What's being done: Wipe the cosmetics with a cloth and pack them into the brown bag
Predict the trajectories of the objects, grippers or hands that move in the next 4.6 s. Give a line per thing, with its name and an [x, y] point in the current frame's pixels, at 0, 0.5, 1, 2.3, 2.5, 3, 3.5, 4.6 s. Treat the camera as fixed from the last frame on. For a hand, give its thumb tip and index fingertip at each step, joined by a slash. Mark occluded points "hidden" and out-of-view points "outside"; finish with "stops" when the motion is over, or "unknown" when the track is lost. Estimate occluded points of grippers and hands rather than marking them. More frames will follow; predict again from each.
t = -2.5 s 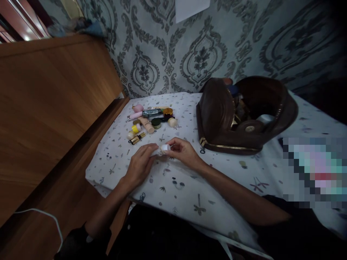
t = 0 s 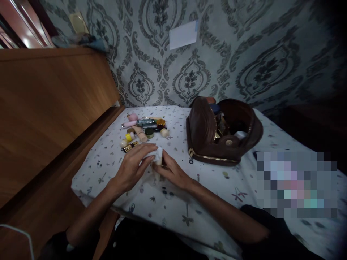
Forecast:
cream tube with white cap: [157, 162] [156, 163] [159, 160] [170, 147] [192, 147] [289, 88] [213, 107] hidden
small white cloth: [155, 155] [144, 157] [150, 154] [153, 139] [163, 139] [177, 151] [184, 162] [183, 160]
left hand: [153, 156]/[159, 149] [145, 151]/[149, 150] [147, 159]/[152, 152] [161, 133]/[155, 132] [173, 132]/[165, 131] [188, 149]/[180, 144] [193, 159]/[187, 158] [192, 158]/[186, 157]
right hand: [153, 164]/[151, 156] [153, 167]/[148, 155] [154, 164]/[152, 153] [173, 158]/[178, 141] [207, 142]/[205, 141] [303, 81]/[306, 82] [216, 98]/[213, 97] [211, 102]/[204, 102]

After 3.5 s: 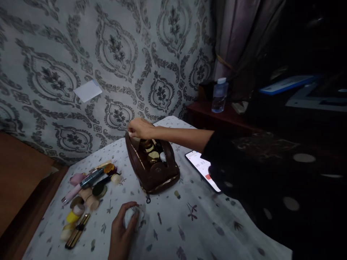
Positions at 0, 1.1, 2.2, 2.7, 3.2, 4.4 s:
small white cloth: [133, 217] [133, 214] [132, 214] [133, 214] [122, 218] [94, 216]
left hand: [138, 209]/[137, 205] [138, 205]/[137, 203] [136, 207]/[137, 203] [137, 212]/[136, 205] [127, 218]/[128, 211] [96, 218]/[95, 208]

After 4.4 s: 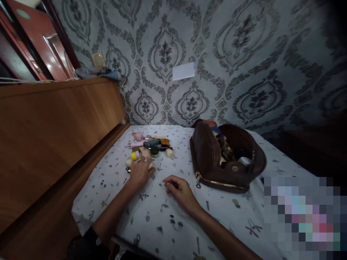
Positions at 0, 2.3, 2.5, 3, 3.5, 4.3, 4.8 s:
small white cloth: [151, 165] [133, 181] [135, 178] [132, 180] [135, 175] [159, 187] [132, 177]
pink tube with silver cap: [137, 144] [140, 185] [143, 187] [146, 187] [148, 189] [159, 196] [144, 186]
left hand: [153, 168]/[152, 162] [139, 179]/[136, 171] [141, 177]/[134, 167] [136, 176]/[128, 171] [137, 173]/[137, 167] [160, 187]/[162, 184] [137, 173]/[132, 171]
right hand: [166, 183]/[163, 183] [158, 196]/[162, 187] [158, 201]/[162, 189] [162, 199]/[160, 187] [161, 200]/[159, 188] [161, 200]/[161, 194] [161, 202]/[161, 191]

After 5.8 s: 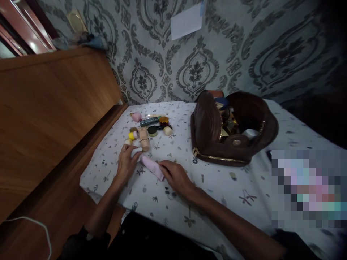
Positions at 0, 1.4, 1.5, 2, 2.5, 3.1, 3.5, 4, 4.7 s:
small white cloth: [137, 152] [152, 168] [148, 165] [132, 153] [140, 155] [155, 164] [152, 151] [142, 150] [151, 143]
pink tube with silver cap: [151, 167] [160, 170] [159, 168] [149, 160] [152, 166] [161, 165] [159, 161] [154, 157] [157, 153]
left hand: [140, 151]/[140, 149] [153, 168]/[155, 166] [151, 165]/[151, 166] [135, 149]/[136, 147] [143, 152]/[146, 152] [158, 167]/[160, 160] [158, 148]/[153, 156] [141, 135]/[147, 144] [152, 148]/[154, 135]
right hand: [160, 166]/[156, 168] [159, 173]/[157, 164] [159, 172]/[157, 164] [161, 165]/[157, 165] [160, 170]/[157, 165] [162, 170]/[160, 168] [164, 164]/[159, 161] [155, 160]/[151, 154] [151, 150]/[155, 145]

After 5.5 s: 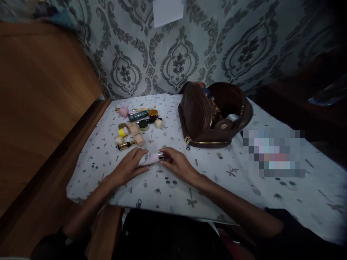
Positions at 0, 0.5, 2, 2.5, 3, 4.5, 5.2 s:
small white cloth: [144, 158] [155, 156] [160, 157] [127, 159] [160, 156] [130, 156] [159, 160]
left hand: [147, 166]/[150, 153] [152, 159]/[155, 151] [160, 161]/[165, 156] [129, 157]/[132, 153] [162, 161]/[165, 155] [131, 161]/[135, 150] [156, 162]/[159, 154]
right hand: [161, 162]/[159, 154] [162, 162]/[160, 157] [163, 164]/[163, 160] [162, 164]/[161, 158] [165, 163]/[165, 162] [164, 158]/[163, 159] [163, 163]/[161, 158]

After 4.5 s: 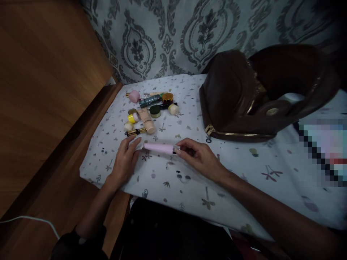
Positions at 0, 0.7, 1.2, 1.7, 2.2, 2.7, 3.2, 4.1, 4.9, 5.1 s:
small white cloth: [137, 144] [171, 151] [157, 146] [147, 138] [182, 152] [151, 148] [159, 151] [148, 149] [147, 141] [151, 139]
pink tube with silver cap: [160, 149] [166, 150] [167, 146] [163, 146] [154, 145] [164, 150] [168, 151] [166, 148] [165, 145] [166, 143]
left hand: [139, 149]/[143, 138] [167, 153]/[171, 144] [153, 148]/[159, 140] [147, 140]/[152, 132] [177, 157]/[188, 143] [148, 154]/[155, 143] [155, 156]/[163, 146] [145, 154]/[153, 145] [143, 144]/[150, 136] [147, 144]/[155, 137]
right hand: [176, 149]/[175, 150] [175, 154]/[173, 149] [178, 145]/[176, 148] [177, 148]/[174, 145] [181, 155]/[174, 147] [178, 151]/[175, 152] [179, 156]/[176, 150] [176, 152]/[176, 148] [179, 145]/[178, 150] [178, 149]/[176, 141]

